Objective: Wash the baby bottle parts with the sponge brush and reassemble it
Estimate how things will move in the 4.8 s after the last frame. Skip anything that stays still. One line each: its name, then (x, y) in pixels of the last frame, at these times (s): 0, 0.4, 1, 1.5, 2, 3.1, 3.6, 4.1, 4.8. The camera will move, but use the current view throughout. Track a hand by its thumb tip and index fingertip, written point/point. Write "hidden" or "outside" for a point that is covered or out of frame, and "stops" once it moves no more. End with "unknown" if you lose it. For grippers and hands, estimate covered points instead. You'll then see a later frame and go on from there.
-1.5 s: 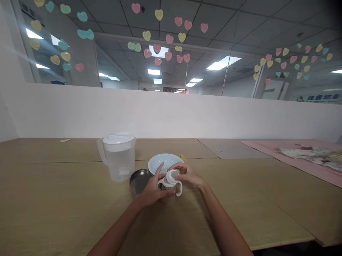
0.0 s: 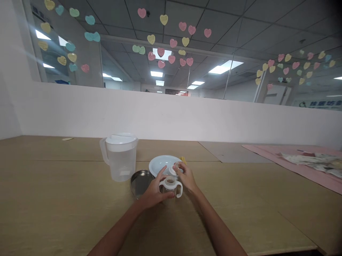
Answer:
white bottle collar ring: (173, 170) (180, 168) (187, 169) (186, 169) (185, 167) (169, 174) stops
clear plastic pitcher with lid: (121, 156) (121, 156) (121, 156) (121, 156) (121, 156) hidden hidden (139, 155) (138, 156)
right hand: (174, 167)/(174, 166) (181, 162)/(182, 163) (188, 160)/(186, 163) (186, 160)/(188, 161) (181, 162)/(188, 160) (180, 167)/(178, 173) (179, 183)/(179, 188) stops

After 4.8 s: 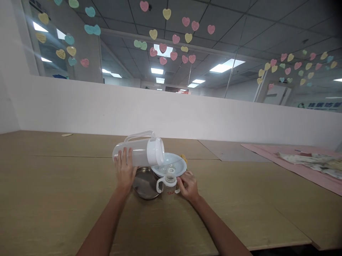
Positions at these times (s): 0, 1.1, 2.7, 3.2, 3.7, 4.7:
clear plastic pitcher with lid: (140, 152) (143, 150) hidden (124, 151) stops
right hand: (178, 179)/(179, 186) (178, 178)/(180, 186) (178, 177)/(180, 185) (181, 175)/(181, 183) (189, 172)/(187, 172) (191, 173)/(188, 171)

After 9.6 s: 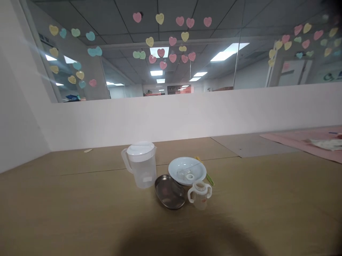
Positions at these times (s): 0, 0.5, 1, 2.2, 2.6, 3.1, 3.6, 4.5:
baby bottle with white handles: (200, 196) (200, 196) (198, 194) (196, 188) (196, 189) (197, 189) (191, 184) (199, 190)
yellow sponge brush with green handle: (203, 166) (203, 166) (203, 166) (203, 166) (202, 162) (201, 162) (211, 161) (209, 162)

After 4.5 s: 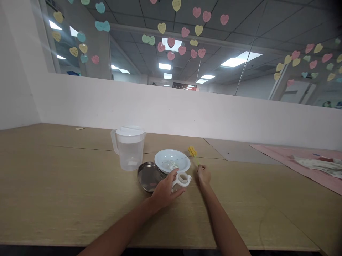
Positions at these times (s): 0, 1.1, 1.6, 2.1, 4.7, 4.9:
clear plastic pitcher with lid: (130, 148) (130, 148) (136, 147) (142, 145) (130, 147) (130, 147)
left hand: (184, 190)/(178, 170) (165, 170)/(167, 164) unknown

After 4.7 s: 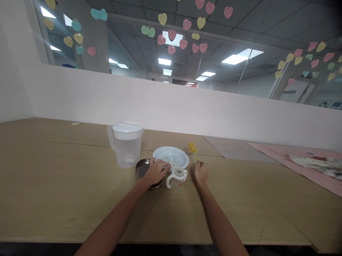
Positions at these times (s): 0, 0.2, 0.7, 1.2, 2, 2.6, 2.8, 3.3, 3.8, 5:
yellow sponge brush with green handle: (193, 151) (195, 150) (178, 157) (175, 158) (173, 159) (174, 159) (180, 152) (178, 152) (174, 157) (181, 151)
clear bottle straw: (174, 157) (171, 159) (162, 159) (161, 158) (159, 155) (151, 153) (151, 157) (147, 172) hidden hidden
left hand: (170, 166)/(171, 168) (169, 167)/(169, 162) (165, 159)/(164, 158) (165, 159)/(159, 150) (159, 153)/(152, 146) (149, 147)/(144, 144) (153, 150)/(146, 148) (149, 157)/(147, 154) (151, 161)/(150, 157) (162, 162)/(163, 155)
right hand: (199, 162)/(197, 164) (201, 160)/(198, 163) (195, 158)/(192, 168) (194, 160)/(192, 169) (192, 159)/(190, 167) (194, 160)/(193, 166) (194, 157)/(193, 163) (192, 157)/(193, 156) (190, 156)/(191, 158) (203, 154)/(195, 157)

